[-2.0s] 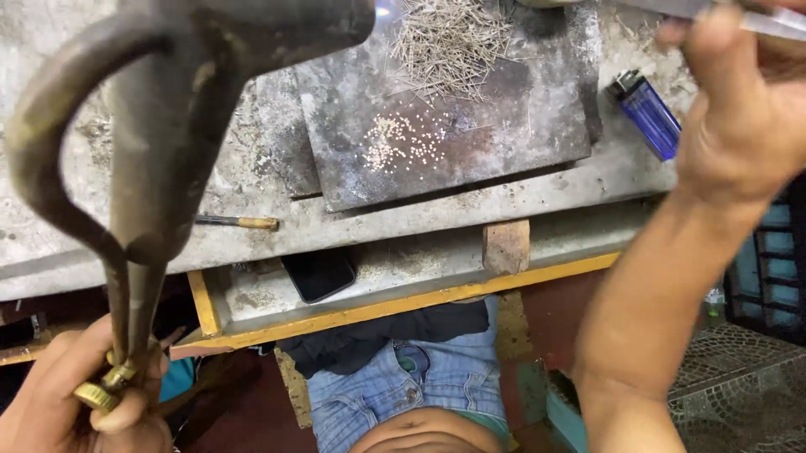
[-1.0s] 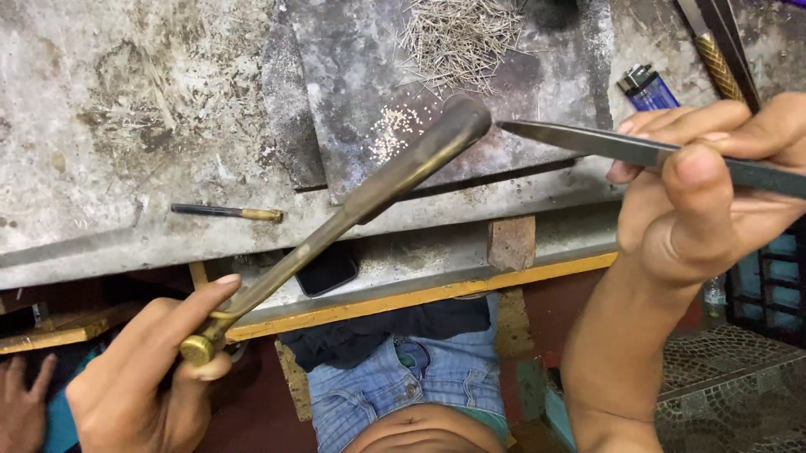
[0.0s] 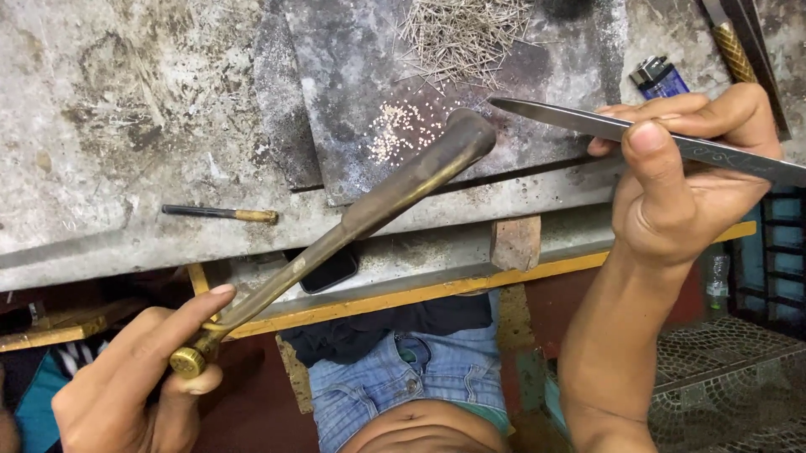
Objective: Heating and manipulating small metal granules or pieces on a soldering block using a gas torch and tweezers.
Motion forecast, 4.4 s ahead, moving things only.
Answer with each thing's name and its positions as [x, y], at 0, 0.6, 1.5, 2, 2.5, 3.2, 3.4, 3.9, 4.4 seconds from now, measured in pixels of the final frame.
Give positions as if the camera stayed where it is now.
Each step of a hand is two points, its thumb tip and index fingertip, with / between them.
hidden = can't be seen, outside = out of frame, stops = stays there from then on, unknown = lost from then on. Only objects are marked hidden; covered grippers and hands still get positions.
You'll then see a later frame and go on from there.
brass gas torch: [359, 221] [361, 220] [359, 219] [243, 175] [226, 179] [248, 192] [267, 190] [376, 216] [353, 229]
steel tweezers: [655, 138] [651, 139] [653, 139] outside [699, 94] [693, 134] [686, 135] [685, 185] [669, 153]
left hand: [211, 354]/[221, 286] [208, 334]/[227, 282] [210, 342]/[228, 277] [135, 339]/[157, 283] [134, 356]/[157, 290] [139, 336]/[163, 294] [137, 337]/[171, 293] [226, 352]/[234, 283] [203, 370]/[217, 299]
right hand: [644, 121]/[676, 133] [641, 120]/[673, 132] [640, 122]/[675, 133] outside [649, 81]/[719, 84] [660, 116]/[716, 124] [646, 126]/[713, 130] [710, 187]/[726, 182] [668, 134]/[702, 155]

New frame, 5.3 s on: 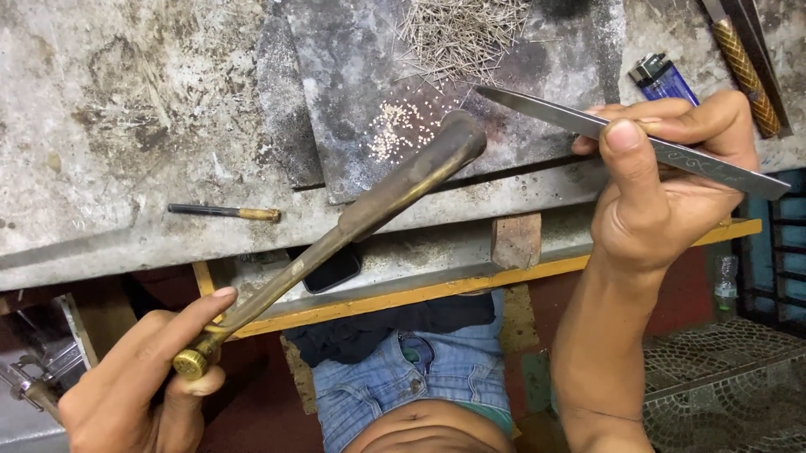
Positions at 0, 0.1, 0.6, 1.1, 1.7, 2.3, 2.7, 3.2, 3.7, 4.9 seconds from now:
brass gas torch: [355, 223] [353, 224] [353, 223] [349, 226] [309, 215] [263, 202] [277, 201] [338, 203] [357, 206] [357, 224]
steel tweezers: [630, 138] [630, 139] [628, 141] [628, 139] [686, 94] outside [699, 37] [693, 99] [665, 158] [627, 132]
left hand: [209, 354]/[223, 289] [210, 351]/[223, 290] [208, 352]/[223, 290] [194, 341]/[220, 296] [142, 358]/[188, 296] [127, 360]/[169, 297] [141, 341]/[175, 296] [190, 334]/[211, 282] [214, 345]/[221, 280] [207, 358]/[222, 288]
right hand: [626, 123]/[655, 136] [625, 123]/[654, 136] [622, 123]/[654, 138] [617, 122]/[652, 138] [709, 83]/[734, 94] outside [684, 45]/[741, 24] [730, 93]/[758, 83] [676, 144]/[719, 140] [625, 112]/[662, 131]

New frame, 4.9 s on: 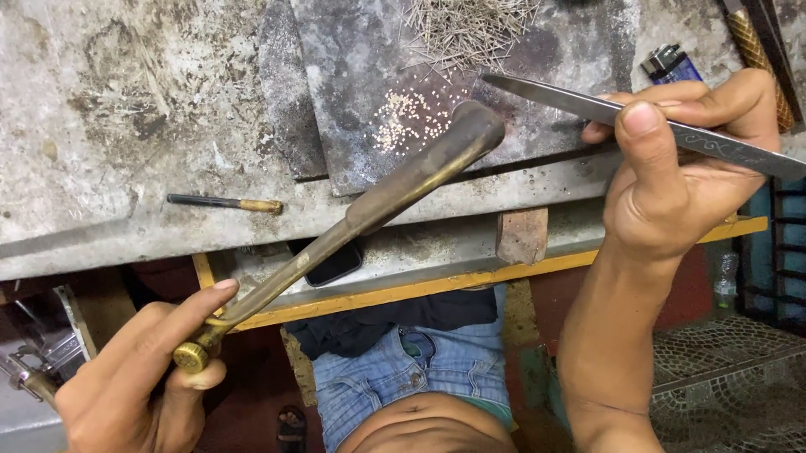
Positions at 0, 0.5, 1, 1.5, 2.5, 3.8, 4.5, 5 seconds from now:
brass gas torch: [360, 216] [358, 216] [359, 217] [360, 214] [173, 162] [211, 170] [200, 165] [217, 166]
steel tweezers: [642, 123] [639, 124] [638, 124] [638, 127] [753, 31] [724, 100] [704, 154] [662, 161]
left hand: [207, 351]/[222, 280] [206, 354]/[220, 279] [206, 353]/[222, 280] [209, 347]/[225, 277] [129, 366]/[158, 303] [133, 348]/[140, 286] [131, 353]/[149, 289] [141, 338]/[152, 285]
right hand: [642, 101]/[678, 122] [639, 102]/[677, 120] [637, 103]/[677, 122] [637, 105]/[675, 121] [773, 12]/[756, 31] [732, 90]/[773, 101] [710, 137]/[747, 161] [655, 141]/[700, 160]

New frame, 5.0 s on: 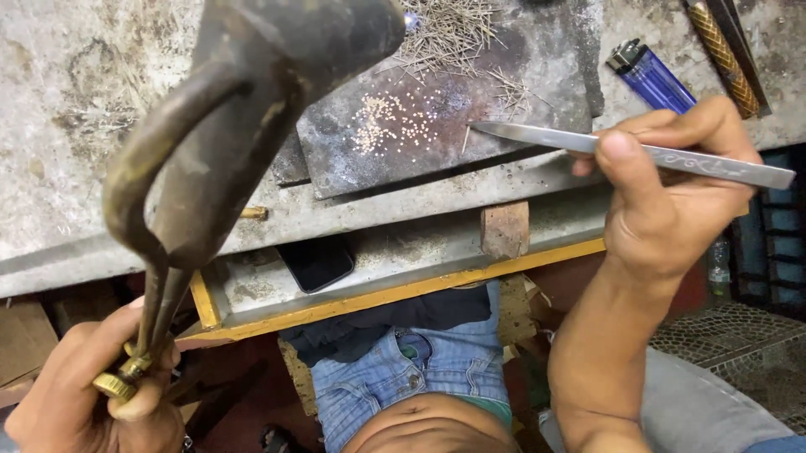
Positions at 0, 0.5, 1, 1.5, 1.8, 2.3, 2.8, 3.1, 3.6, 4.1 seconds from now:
brass gas torch: [204, 176] [207, 189] [189, 191] [199, 193] [197, 196] [206, 185] [315, 204] [327, 188] [339, 176] [341, 177]
steel tweezers: [630, 151] [621, 166] [623, 167] [633, 161] [638, 130] [595, 65] [639, 80] [620, 96] [614, 96] [610, 95]
left hand: [134, 348]/[143, 295] [133, 352]/[145, 303] [143, 388]/[126, 307] [148, 387]/[145, 306] [142, 395]/[149, 315] [126, 370]/[136, 308] [176, 345]/[195, 287] [211, 323]/[214, 268] [214, 320]/[218, 260] [216, 320]/[219, 262]
right hand: [621, 132]/[665, 147] [602, 166]/[648, 161] [601, 156]/[644, 162] [609, 149]/[659, 151] [631, 113]/[674, 125] [596, 34]/[603, 92] [633, 64]/[679, 65] [618, 82]/[650, 91] [609, 84]/[638, 94] [606, 85]/[637, 94]

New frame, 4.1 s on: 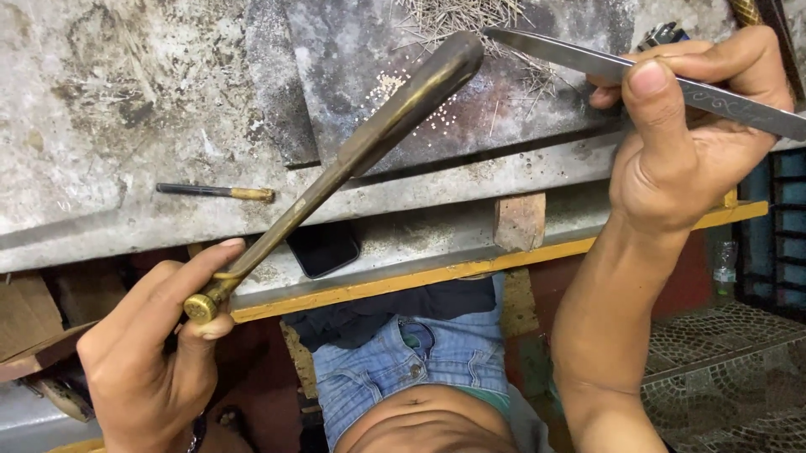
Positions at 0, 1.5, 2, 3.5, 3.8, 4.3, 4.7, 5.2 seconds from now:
brass gas torch: [353, 159] [352, 165] [351, 170] [348, 188] [349, 178] [73, 136] [96, 135] [147, 132]
steel tweezers: [649, 78] [647, 78] [646, 78] [644, 79] [644, 79] [645, 113] [645, 141] [646, 149]
left hand: [220, 303]/[224, 243] [217, 311]/[218, 246] [204, 306]/[218, 249] [189, 317]/[206, 259] [203, 322]/[213, 255] [132, 383]/[141, 355] [122, 339]/[145, 328] [116, 329]/[149, 303]
right hand: [646, 66]/[678, 78] [647, 66]/[681, 78] [649, 64]/[681, 78] [646, 67]/[678, 77] [645, 67]/[678, 77] outside/[736, 27] [594, 106]/[657, 116] [615, 123]/[667, 133]

